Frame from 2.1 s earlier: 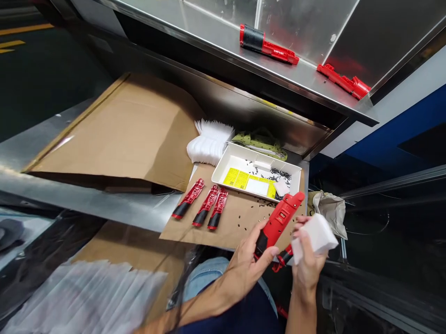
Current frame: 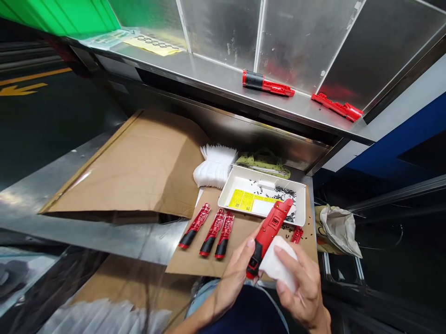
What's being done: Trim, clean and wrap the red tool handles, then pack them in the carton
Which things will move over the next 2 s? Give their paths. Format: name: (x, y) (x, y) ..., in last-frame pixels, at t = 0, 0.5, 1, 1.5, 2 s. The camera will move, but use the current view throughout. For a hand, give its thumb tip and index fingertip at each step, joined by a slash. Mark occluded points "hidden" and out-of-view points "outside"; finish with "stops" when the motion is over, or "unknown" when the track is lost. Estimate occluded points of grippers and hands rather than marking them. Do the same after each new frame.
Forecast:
white cleaning sponge: (279, 263) (275, 265) (304, 261) (270, 198) (270, 198)
right hand: (279, 272)/(277, 246) (276, 273)/(268, 248) (311, 266)/(301, 237) (271, 228)/(296, 196) (267, 228)/(289, 199)

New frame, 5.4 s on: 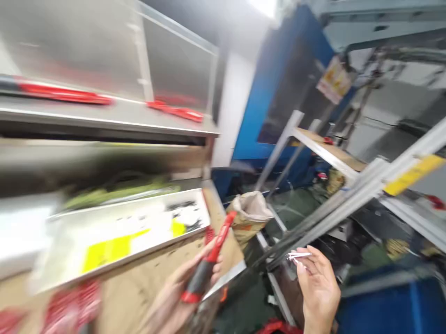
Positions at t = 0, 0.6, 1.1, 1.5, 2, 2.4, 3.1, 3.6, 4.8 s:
red tool handle with black grip: (210, 257) (123, 324) (110, 328) (107, 326) (119, 321) (117, 322) (120, 324) (121, 325) outside
metal nail clipper: (298, 257) outside outside outside outside outside outside outside outside
left hand: (200, 263)/(211, 248) (101, 326)/(134, 294) (89, 330)/(119, 300) (91, 321)/(120, 292) (107, 317)/(131, 288) (107, 315)/(126, 298) (110, 317)/(133, 289) (112, 318)/(131, 294) (101, 321)/(129, 301)
right hand: (301, 268)/(310, 253) outside outside outside outside outside outside outside outside

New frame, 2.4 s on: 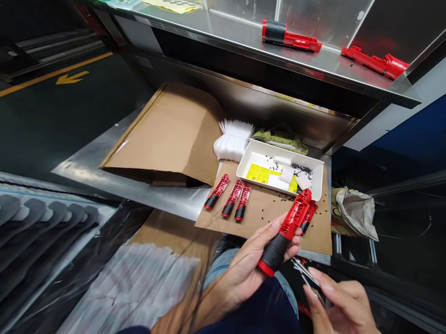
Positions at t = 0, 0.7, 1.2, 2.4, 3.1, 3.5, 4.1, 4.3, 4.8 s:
red tool handle with black grip: (286, 233) (286, 235) (287, 237) (288, 242) (290, 239) (286, 235) (256, 208) (250, 203) (258, 215)
metal nail clipper: (305, 275) (291, 271) (302, 280) (297, 282) (296, 279) (366, 288) (281, 207) stops
left hand: (280, 221)/(294, 222) (283, 225)/(294, 216) (282, 226)/(296, 221) (288, 229)/(299, 228) (291, 228)/(298, 217) (280, 221)/(296, 221) (254, 201)/(266, 194) (252, 210)/(256, 188) (263, 213)/(261, 207)
right hand: (305, 286)/(315, 287) (294, 280)/(299, 280) (302, 293)/(312, 297) (302, 296)/(311, 298) (299, 285)/(302, 289) (346, 305)/(367, 286) (283, 211)/(284, 203) (293, 220)/(284, 223) (296, 224)/(283, 233)

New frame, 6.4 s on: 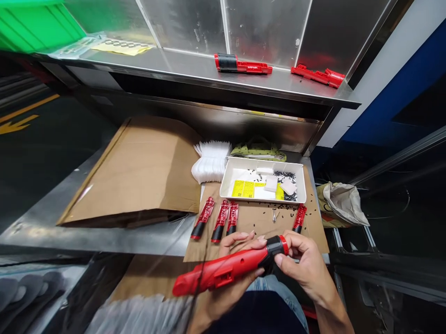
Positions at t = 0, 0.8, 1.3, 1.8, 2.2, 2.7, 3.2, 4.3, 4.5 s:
red tool handle with black grip: (232, 266) (236, 276) (231, 259) (225, 241) (237, 256) (245, 245) (252, 236) (238, 234) (238, 235)
right hand: (273, 257)/(283, 266) (279, 249)/(285, 256) (283, 247)/(279, 242) (275, 253)/(263, 241) (280, 249)/(269, 238) (281, 242)/(275, 234) (283, 235)/(277, 242) (273, 241)/(267, 230) (276, 240)/(271, 230)

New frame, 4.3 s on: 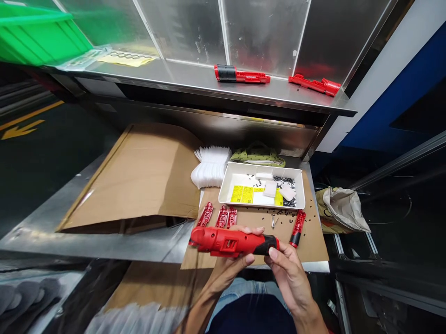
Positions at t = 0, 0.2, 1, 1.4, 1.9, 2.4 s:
red tool handle with black grip: (235, 243) (235, 244) (238, 254) (256, 277) (250, 229) (249, 236)
left hand: (251, 255)/(249, 234) (252, 256)/(245, 236) (260, 261)/(256, 243) (263, 272)/(268, 262) (256, 233)/(254, 223) (231, 242)/(234, 225)
right hand: (270, 251)/(263, 239) (272, 250)/(268, 239) (274, 245)/(270, 236) (271, 242)/(270, 248) (265, 253)/(274, 221) (242, 254)/(248, 246)

